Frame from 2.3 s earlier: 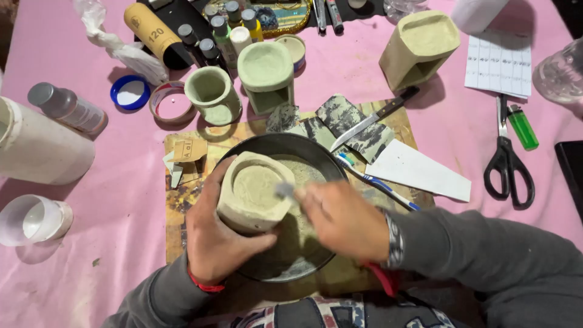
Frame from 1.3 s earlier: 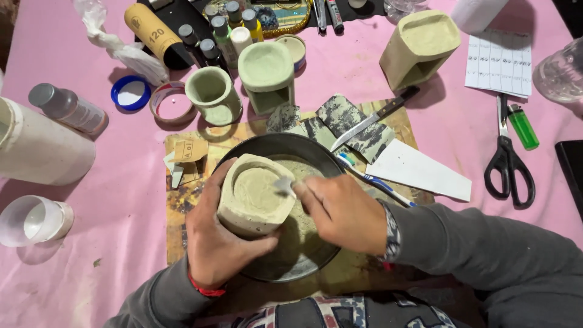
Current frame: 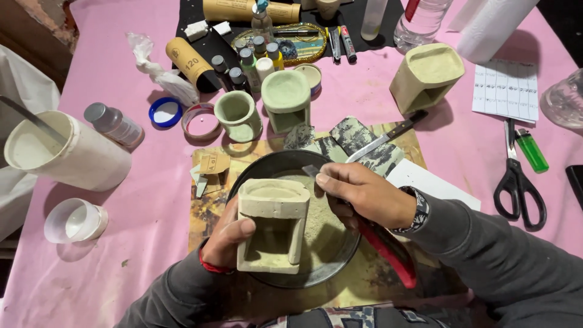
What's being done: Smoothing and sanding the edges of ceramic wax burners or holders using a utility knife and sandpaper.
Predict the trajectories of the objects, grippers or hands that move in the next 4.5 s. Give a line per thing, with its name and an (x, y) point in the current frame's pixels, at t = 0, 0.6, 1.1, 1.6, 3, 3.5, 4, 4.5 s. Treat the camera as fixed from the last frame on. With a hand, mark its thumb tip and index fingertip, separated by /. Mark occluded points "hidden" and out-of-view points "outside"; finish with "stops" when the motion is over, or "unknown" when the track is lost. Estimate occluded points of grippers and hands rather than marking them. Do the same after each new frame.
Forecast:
red-handled utility knife: (363, 225) (352, 238) (348, 237) (348, 227) (356, 240) (355, 246) (357, 259) (354, 247)
left hand: (247, 224)/(273, 185) (256, 234)/(276, 186) (282, 269)/(269, 191) (280, 272)/(271, 195) (286, 258)/(269, 188) (288, 252)/(267, 187) (289, 246)/(262, 184) (292, 247)/(264, 186)
right hand: (321, 178)/(323, 198) (303, 245)/(292, 190) (307, 266)/(287, 188) (313, 207)/(329, 218) (315, 205)/(326, 217) (312, 208)/(323, 221) (312, 223)/(326, 239) (310, 208)/(323, 221)

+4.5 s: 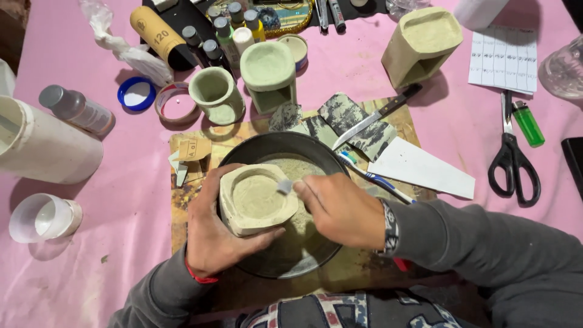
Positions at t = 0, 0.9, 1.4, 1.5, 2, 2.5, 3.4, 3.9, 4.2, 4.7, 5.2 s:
beige square ceramic wax burner: (258, 200) (264, 206) (262, 202) (260, 201) (261, 203) (257, 197) (253, 219) (256, 222) (253, 219) (257, 202) (257, 199)
red-handled utility knife: (343, 226) (345, 213) (346, 213) (344, 220) (347, 233) (352, 239) (352, 241) (351, 222) (351, 228) (349, 230) (351, 238)
left hand: (278, 229)/(247, 168) (279, 243)/(256, 175) (277, 234)/(254, 172) (277, 233)/(253, 172) (277, 237)/(254, 173) (275, 229)/(252, 169) (253, 249)/(261, 181) (253, 252)/(262, 183) (252, 246)/(260, 181) (268, 240)/(254, 174) (272, 231)/(249, 169)
right hand: (296, 188)/(310, 201) (299, 176)/(312, 187) (301, 177)/(310, 190) (296, 184)/(312, 197) (298, 199)/(313, 209) (306, 211)/(316, 222) (301, 209)/(315, 222) (298, 186)/(314, 199) (300, 194)/(316, 208) (300, 194)/(314, 207) (303, 208)/(311, 218)

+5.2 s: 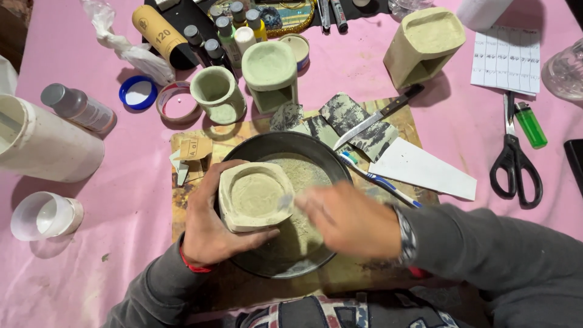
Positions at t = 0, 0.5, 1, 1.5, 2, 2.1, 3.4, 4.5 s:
beige square ceramic wax burner: (256, 197) (255, 205) (260, 209) (261, 216) (255, 208) (259, 197) (280, 223) (265, 221)
red-handled utility knife: (352, 236) (353, 201) (347, 182) (344, 189) (345, 230) (340, 223) (357, 197) (364, 217)
left hand: (272, 229)/(248, 165) (273, 238)/(242, 166) (264, 242)/(249, 169) (264, 260)/(260, 177) (226, 213)/(267, 165) (227, 191)/(263, 160) (279, 272)/(286, 182) (260, 265)/(274, 181)
right hand: (304, 206)/(311, 216) (303, 174)/(327, 182) (294, 176)/(326, 166) (295, 174)/(322, 177) (283, 238)/(264, 178) (282, 228)/(270, 171) (307, 165)/(322, 180) (313, 171)/(327, 192)

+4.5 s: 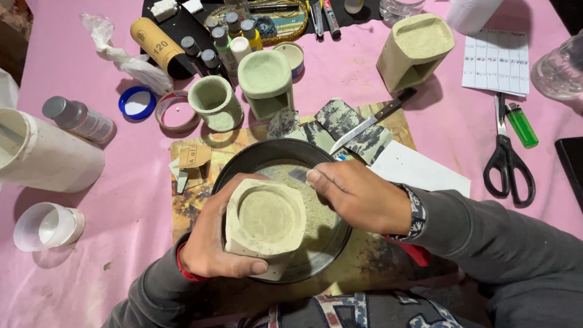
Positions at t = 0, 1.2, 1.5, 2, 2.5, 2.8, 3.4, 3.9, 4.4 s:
beige square ceramic wax burner: (264, 224) (257, 213) (254, 206) (258, 214) (258, 207) stops
red-handled utility knife: (361, 219) (358, 228) (355, 240) (348, 227) (350, 249) (349, 247) (347, 245) (347, 232) (349, 246)
left hand: (260, 267)/(272, 185) (254, 244)/(262, 176) (255, 236)/(260, 173) (256, 247)/(263, 177) (260, 239)/(259, 172) (263, 238)/(260, 173) stops
right hand: (310, 175)/(324, 196) (306, 184)/(324, 204) (302, 200)/(319, 219) (299, 182)/(314, 202) (299, 206)/(318, 226) (299, 205)/(315, 224) (303, 204)/(312, 218) (301, 182)/(313, 203) (300, 204)/(315, 226)

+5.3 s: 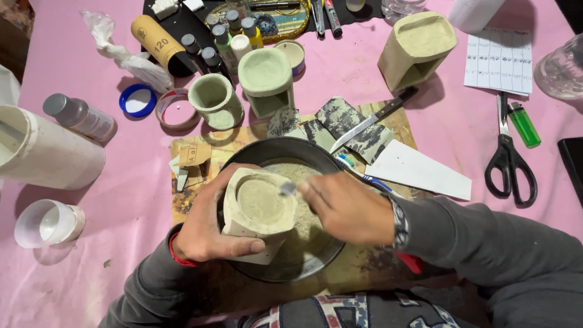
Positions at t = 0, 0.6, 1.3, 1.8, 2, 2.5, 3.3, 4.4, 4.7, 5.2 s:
beige square ceramic wax burner: (259, 212) (256, 214) (257, 216) (255, 216) (252, 223) (253, 219) (270, 219) (260, 213) (255, 205) (256, 199)
red-handled utility knife: (352, 229) (350, 229) (352, 231) (353, 245) (352, 220) (345, 233) (346, 243) (365, 226) (364, 216) (360, 239)
left hand: (259, 248)/(264, 175) (252, 250)/(263, 176) (253, 252)/(266, 179) (249, 253)/(266, 179) (235, 262)/(272, 186) (198, 199)/(269, 179) (268, 249)/(258, 187) (270, 255)/(259, 181) (270, 239)/(251, 170) (277, 230)/(243, 179)
right hand: (300, 189)/(316, 204) (301, 189)/(316, 203) (300, 189)/(317, 206) (300, 207)/(313, 222) (299, 179)/(316, 196) (291, 229)/(290, 191) (292, 243)/(268, 181) (309, 193)/(327, 209) (310, 173)/(324, 195) (306, 195)/(325, 219)

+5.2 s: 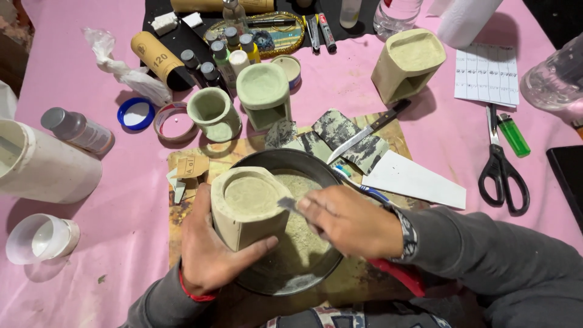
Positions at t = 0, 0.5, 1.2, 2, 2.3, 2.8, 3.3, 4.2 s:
beige square ceramic wax burner: (250, 209) (251, 206) (248, 204) (258, 220) (260, 221) (258, 217) (258, 212) (257, 209)
red-handled utility knife: (353, 247) (341, 236) (332, 246) (337, 232) (342, 246) (343, 235) (344, 246) (338, 241)
left hand: (271, 239)/(237, 189) (279, 232)/(230, 185) (280, 228)/(227, 186) (268, 250)/(253, 186) (274, 253)/(255, 185) (268, 247)/(261, 186) (273, 237)/(256, 181) (285, 238)/(244, 183)
right hand: (300, 204)/(319, 228) (302, 182)/(312, 211) (296, 195)/(306, 222) (299, 181)/(303, 206) (302, 186)/(313, 212) (302, 177)/(312, 203) (307, 184)/(314, 214) (307, 182)/(311, 213)

